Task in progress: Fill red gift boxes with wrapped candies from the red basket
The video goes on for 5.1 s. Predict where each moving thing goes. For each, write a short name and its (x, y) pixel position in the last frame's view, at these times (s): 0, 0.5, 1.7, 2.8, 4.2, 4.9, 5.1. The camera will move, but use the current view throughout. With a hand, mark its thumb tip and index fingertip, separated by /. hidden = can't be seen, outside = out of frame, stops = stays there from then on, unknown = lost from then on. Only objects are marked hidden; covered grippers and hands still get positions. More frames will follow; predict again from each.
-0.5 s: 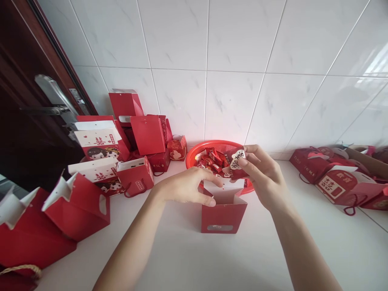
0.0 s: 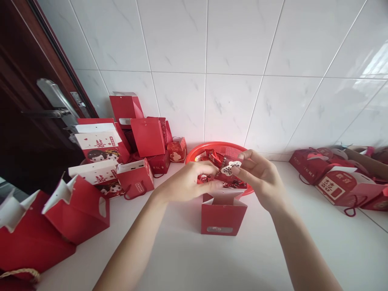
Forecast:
red gift box with window: (222, 213) (222, 213) (222, 213) (221, 211) (228, 182) (228, 197) (224, 200)
bunch of red wrapped candies: (230, 171) (222, 174) (230, 182) hidden hidden hidden hidden
left hand: (225, 184)/(221, 187) (218, 172)/(216, 182) (213, 201)/(221, 187) (206, 199)/(216, 192) (217, 166)/(212, 149) (216, 163)/(216, 152) (215, 162)/(214, 158)
right hand: (232, 166)/(237, 165) (230, 171)/(229, 171) (239, 183)/(234, 186) (240, 200)/(240, 195) (250, 153)/(256, 168) (249, 158)/(245, 161) (247, 162)/(242, 159)

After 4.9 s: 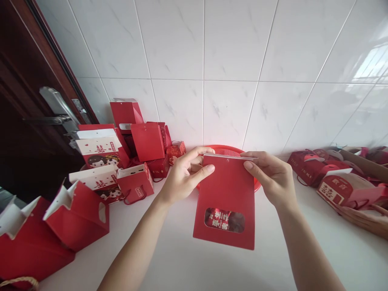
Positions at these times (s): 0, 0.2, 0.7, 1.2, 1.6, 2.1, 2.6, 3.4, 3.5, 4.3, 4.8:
red gift box with window: (226, 200) (222, 202) (224, 198) (224, 195) (225, 191) (230, 192) (228, 196) (227, 205) (228, 208) (226, 205) (231, 200)
left hand: (215, 167)/(215, 156) (214, 166)/(213, 162) (216, 168)/(215, 165) (216, 164)/(217, 165) (215, 163)/(217, 161) (215, 163)/(200, 178) (217, 165)/(217, 172) (221, 173)/(219, 180) (221, 173)/(219, 180) (226, 176)/(228, 179) (224, 182)/(225, 169)
right hand: (245, 161)/(243, 164) (244, 165)/(240, 162) (239, 165)/(236, 164) (240, 166)/(238, 166) (239, 164)/(237, 174) (242, 163)/(241, 174) (239, 166)/(240, 177) (235, 172)/(232, 180) (234, 173)/(232, 180) (233, 174)/(235, 183) (238, 171)/(242, 179)

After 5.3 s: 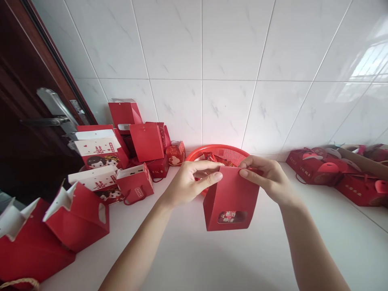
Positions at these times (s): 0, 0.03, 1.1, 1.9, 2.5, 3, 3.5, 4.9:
red gift box with window: (231, 199) (231, 199) (234, 189) (234, 188) (232, 189) (229, 193) (229, 195) (232, 209)
left hand: (223, 175)/(226, 171) (222, 175)/(226, 170) (210, 162)/(211, 161) (213, 164)/(210, 159) (213, 164)/(210, 162) (214, 166)/(214, 165) (218, 167)/(221, 166) (224, 190)/(229, 182)
right hand: (240, 168)/(242, 175) (240, 168)/(242, 176) (242, 164)/(237, 170) (242, 161)/(237, 170) (241, 161)/(239, 174) (240, 162)/(236, 173) (240, 163)/(232, 169) (232, 184)/(233, 190)

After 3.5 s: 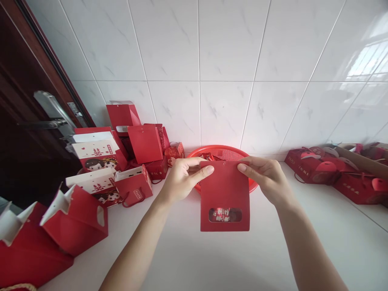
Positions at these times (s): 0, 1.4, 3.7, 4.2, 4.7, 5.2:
red gift box with window: (225, 196) (229, 210) (377, 202) stops
red gift box with window: (76, 219) (76, 219) (76, 219) (70, 228) (87, 232) (208, 230)
left hand: (216, 168)/(220, 167) (223, 190)/(228, 182) (83, 176)/(83, 171) (62, 203)/(66, 203) (51, 211)/(75, 194) (198, 200)/(211, 208)
right hand: (238, 163)/(230, 169) (231, 184)/(232, 191) (279, 184)/(274, 182) unknown

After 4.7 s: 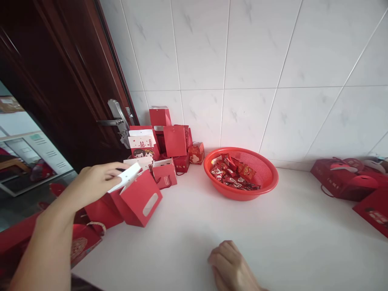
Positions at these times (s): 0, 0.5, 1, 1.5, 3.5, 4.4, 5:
red gift box with window: (138, 196) (223, 215) (224, 209) stops
bunch of red wrapped candies: hidden hidden hidden hidden (240, 168) (254, 165) (256, 165)
left hand: (121, 178)/(132, 170) (217, 188)/(226, 196) (222, 187)/(227, 189) (234, 179)/(236, 178) (235, 168)/(235, 167) unknown
right hand: (217, 263)/(209, 265) (229, 232)/(229, 205) (230, 225)/(230, 204) (229, 227)/(229, 208) (250, 203)/(247, 194) (251, 159)/(252, 161) (252, 158)/(255, 161)

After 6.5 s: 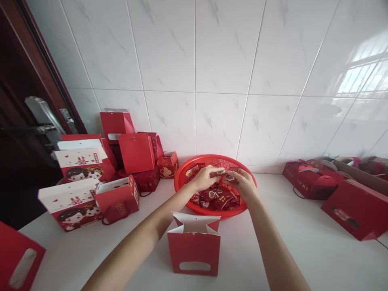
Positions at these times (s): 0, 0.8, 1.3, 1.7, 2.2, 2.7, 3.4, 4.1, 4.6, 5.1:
red and white wrapped candy: hidden hidden hidden (217, 178) (217, 178) (219, 175) (219, 179) (217, 185) (213, 192) (213, 192)
left hand: (218, 178)/(225, 171) (226, 180)/(226, 175) (225, 173)/(224, 172) (227, 175)/(223, 177) (225, 172)/(221, 176) (223, 169)/(220, 172) (221, 172)/(216, 176) (217, 175)/(214, 180) (209, 193)/(205, 191) unknown

